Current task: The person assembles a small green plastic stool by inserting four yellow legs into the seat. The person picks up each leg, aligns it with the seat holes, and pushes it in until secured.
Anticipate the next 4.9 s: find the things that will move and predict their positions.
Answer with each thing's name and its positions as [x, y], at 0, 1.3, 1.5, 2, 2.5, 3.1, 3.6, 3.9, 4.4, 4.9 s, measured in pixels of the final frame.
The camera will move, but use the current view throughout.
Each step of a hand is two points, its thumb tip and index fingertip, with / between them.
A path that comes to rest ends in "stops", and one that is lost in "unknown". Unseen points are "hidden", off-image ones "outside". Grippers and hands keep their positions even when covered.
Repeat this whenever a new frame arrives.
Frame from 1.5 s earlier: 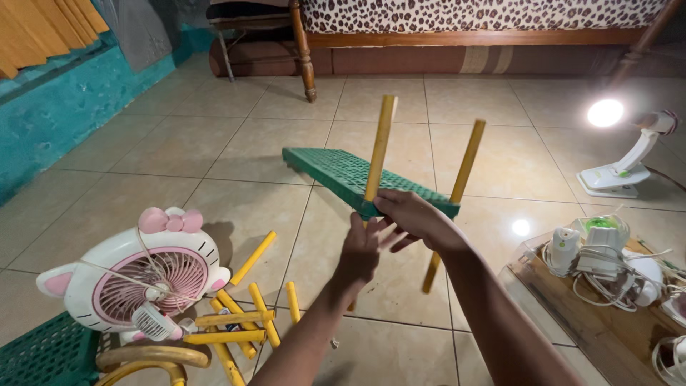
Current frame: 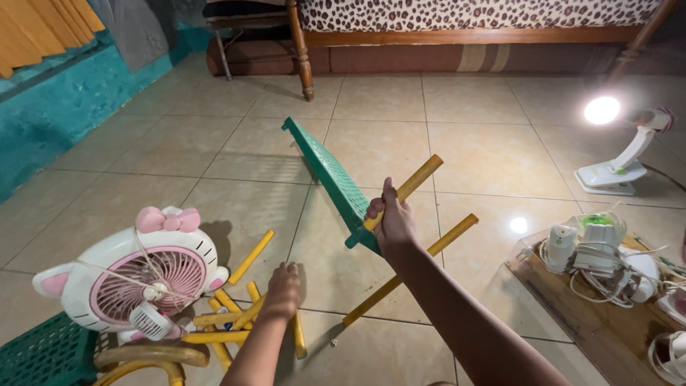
green plastic lattice panel: [334, 188] [324, 190] [325, 187] [338, 190] [352, 196] [342, 205] [343, 206] [343, 207] [339, 206] [343, 210]
yellow plastic tube: [404, 191] [377, 183] [382, 183] [337, 171] [298, 176] [296, 183] [293, 199] [301, 199] [291, 193] [303, 215]
yellow plastic tube: [252, 311] [331, 329] stops
yellow plastic tube: [450, 237] [441, 230] [442, 231] [435, 188] [420, 150] [421, 172] [417, 166] [425, 178] stops
yellow plastic tube: [375, 298] [368, 303] [369, 302] [399, 279] [424, 262] [413, 279] [422, 268] [416, 282] [410, 285] [425, 274]
left hand: [295, 275]/[296, 261] [355, 220]/[354, 209] [363, 208]/[360, 202] [339, 191]/[345, 197] [311, 148]/[303, 184] [317, 168]/[314, 193] [298, 171]/[298, 203] [325, 184]/[303, 214] [310, 177]/[312, 208] [330, 205]/[306, 230]
right hand: [390, 181]/[385, 199] [371, 188]/[356, 192] [386, 190]/[361, 188] [357, 242]/[342, 215] [330, 247]/[321, 225] [328, 257]/[313, 230] [349, 259]/[315, 234] [345, 261]/[325, 243] [340, 262]/[322, 242] [350, 274]/[327, 259]

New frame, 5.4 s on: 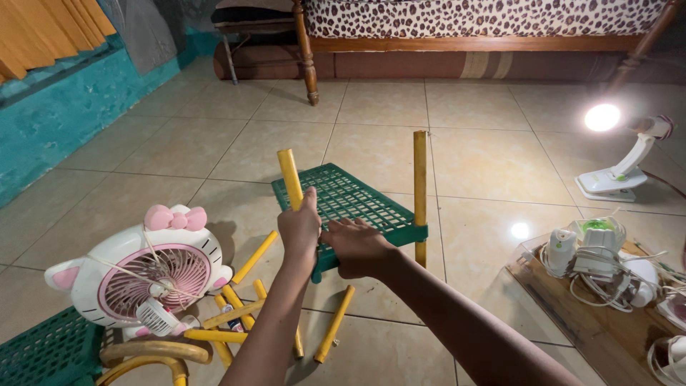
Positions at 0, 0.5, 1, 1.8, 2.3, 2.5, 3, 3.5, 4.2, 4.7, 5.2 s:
green plastic lattice panel: [343, 209] [343, 210] [341, 210] [332, 212] [325, 214] [328, 214] [350, 213] [329, 195] [316, 183] [327, 182] [324, 190]
yellow plastic tube: [295, 198] [257, 230] [250, 304] [273, 309] [273, 309] [273, 309] [273, 309] [273, 309] hidden hidden hidden
yellow plastic tube: [420, 178] [423, 191] [419, 191] [409, 194] [394, 204] [396, 212] [409, 227] [325, 170] [240, 218] stops
yellow plastic tube: [420, 261] [423, 265] [422, 268] [419, 275] [404, 281] [403, 286] [411, 295] [404, 244] [347, 266] [338, 266] [357, 255]
left hand: [310, 187]/[315, 212] [269, 227]/[252, 235] [254, 304]/[238, 310] [424, 235]/[400, 211] [401, 228]/[402, 225] [401, 241]/[407, 235] [407, 257]/[417, 250] [348, 185]/[348, 171] [253, 222]/[260, 213] [249, 223]/[260, 219] [252, 218]/[264, 220]
right hand: [349, 265]/[326, 245] [353, 276]/[314, 245] [349, 277]/[310, 246] [325, 289]/[310, 255] [291, 298]/[300, 259] [286, 301]/[297, 262] [302, 288]/[313, 265] [315, 270]/[307, 252] [313, 259]/[328, 255] [311, 259]/[338, 275] [319, 256]/[343, 251]

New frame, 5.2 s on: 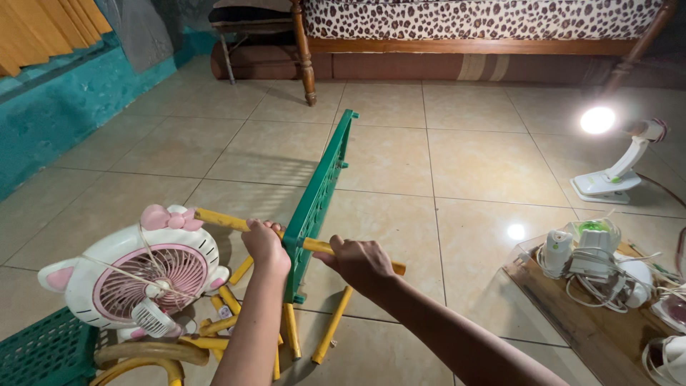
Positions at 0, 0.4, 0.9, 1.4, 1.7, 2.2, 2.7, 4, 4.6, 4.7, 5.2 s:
green plastic lattice panel: [322, 193] [322, 193] [333, 182] [330, 182] [325, 183] [328, 193] [333, 193] [341, 197] [344, 200] [343, 199] [341, 206]
yellow plastic tube: [238, 224] [244, 218] [257, 205] [252, 209] [247, 210] [262, 211] [272, 208] [299, 262] [311, 256] [315, 257] [308, 284]
yellow plastic tube: [355, 257] [358, 253] [367, 253] [353, 265] [368, 275] [334, 294] [308, 311] stops
left hand: [250, 220]/[262, 223] [258, 214]/[265, 216] [277, 203]/[281, 206] [270, 208]/[274, 209] [264, 207]/[268, 209] [280, 206]/[283, 205] [290, 206]/[296, 203] [341, 231]/[328, 231] [348, 236]/[335, 238] [348, 237]/[338, 240] [335, 251]/[330, 259]
right hand: [317, 259]/[341, 254] [329, 252]/[343, 246] [343, 252]/[354, 248] [339, 255]/[339, 254] [351, 269]/[357, 263] [342, 295]/[345, 274] [354, 228]/[341, 236] [351, 230]/[354, 227] [353, 232]/[357, 233] [352, 233]/[357, 233] [343, 244]/[350, 239]

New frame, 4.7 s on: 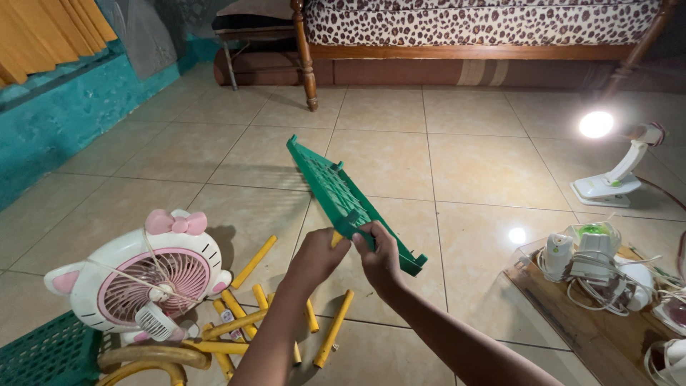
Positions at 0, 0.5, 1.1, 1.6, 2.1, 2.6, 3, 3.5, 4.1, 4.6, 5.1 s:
green plastic lattice panel: [343, 202] [341, 209] [336, 196] [341, 201] [342, 185] [357, 192] [359, 189] [359, 192] [354, 200] [340, 214] [355, 215]
yellow plastic tube: [316, 259] [309, 286] [294, 260] [312, 255] [299, 238] [294, 272] [238, 316] [218, 330] [226, 338] stops
left hand: [348, 240]/[339, 243] [335, 253]/[331, 261] [326, 242]/[324, 234] [343, 245]/[335, 252] [348, 240]/[340, 208] [338, 255]/[327, 254] [283, 290]/[281, 285] [263, 310]/[256, 295] [329, 269]/[317, 267] [332, 264]/[339, 260] [346, 257]/[351, 260]
right hand: [353, 235]/[358, 235] [343, 247]/[350, 242] [348, 232]/[350, 231] [352, 237]/[354, 234] [362, 219]/[361, 217] [378, 209]/[374, 212] [379, 213]/[376, 213] [387, 207]/[382, 208] [426, 196]/[416, 194] [432, 205]/[424, 200] [458, 196]/[444, 190]

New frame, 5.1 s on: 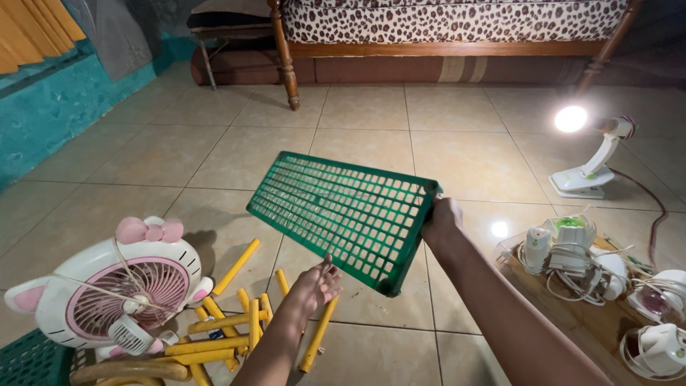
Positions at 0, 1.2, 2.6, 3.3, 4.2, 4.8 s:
green plastic lattice panel: [334, 217] [336, 245] [350, 237] [351, 237] [345, 221] [335, 220]
yellow plastic tube: [284, 287] [284, 287] [284, 287] [284, 295] [304, 296] [294, 289]
left hand: [327, 259]/[332, 262] [371, 302]/[365, 307] [266, 319]/[268, 312] [301, 329]/[290, 321] [307, 332]/[306, 320] [310, 315]/[308, 308]
right hand: [436, 195]/[421, 189] [428, 261]/[428, 262] [406, 305]/[400, 283] [409, 302]/[402, 284] [390, 285]/[386, 246] [363, 268]/[361, 236]

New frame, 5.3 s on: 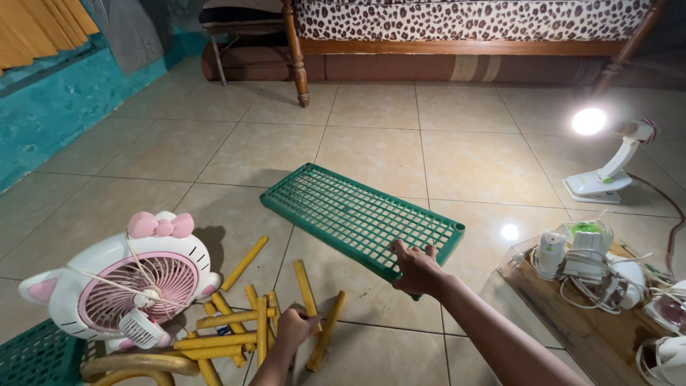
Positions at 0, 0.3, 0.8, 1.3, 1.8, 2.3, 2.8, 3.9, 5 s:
green plastic lattice panel: [357, 223] [358, 226] [359, 237] [357, 230] [357, 230] [357, 230] [357, 230] [357, 230] [369, 230]
yellow plastic tube: [214, 341] [214, 341] [214, 341] [214, 341] [235, 329] [231, 324] [224, 325] [225, 327] [209, 321]
yellow plastic tube: [307, 295] [297, 307] stops
yellow plastic tube: [234, 317] [234, 317] [234, 317] [234, 317] [234, 317] [234, 317] [246, 309] [249, 298] [271, 295]
left hand: [319, 317]/[308, 320] [306, 327]/[299, 327] [262, 323]/[257, 310] [233, 335]/[222, 325] [225, 347]/[220, 328] [229, 345]/[225, 334] [233, 345]/[228, 330] [250, 342]/[246, 335] [272, 291]/[244, 281]
right hand: [398, 285]/[393, 251] [401, 292]/[396, 259] [412, 307]/[403, 276] [393, 287]/[382, 271] [288, 292]/[270, 277] [285, 307]/[259, 309] [306, 312]/[279, 319] [289, 310]/[270, 311] [385, 289]/[402, 268]

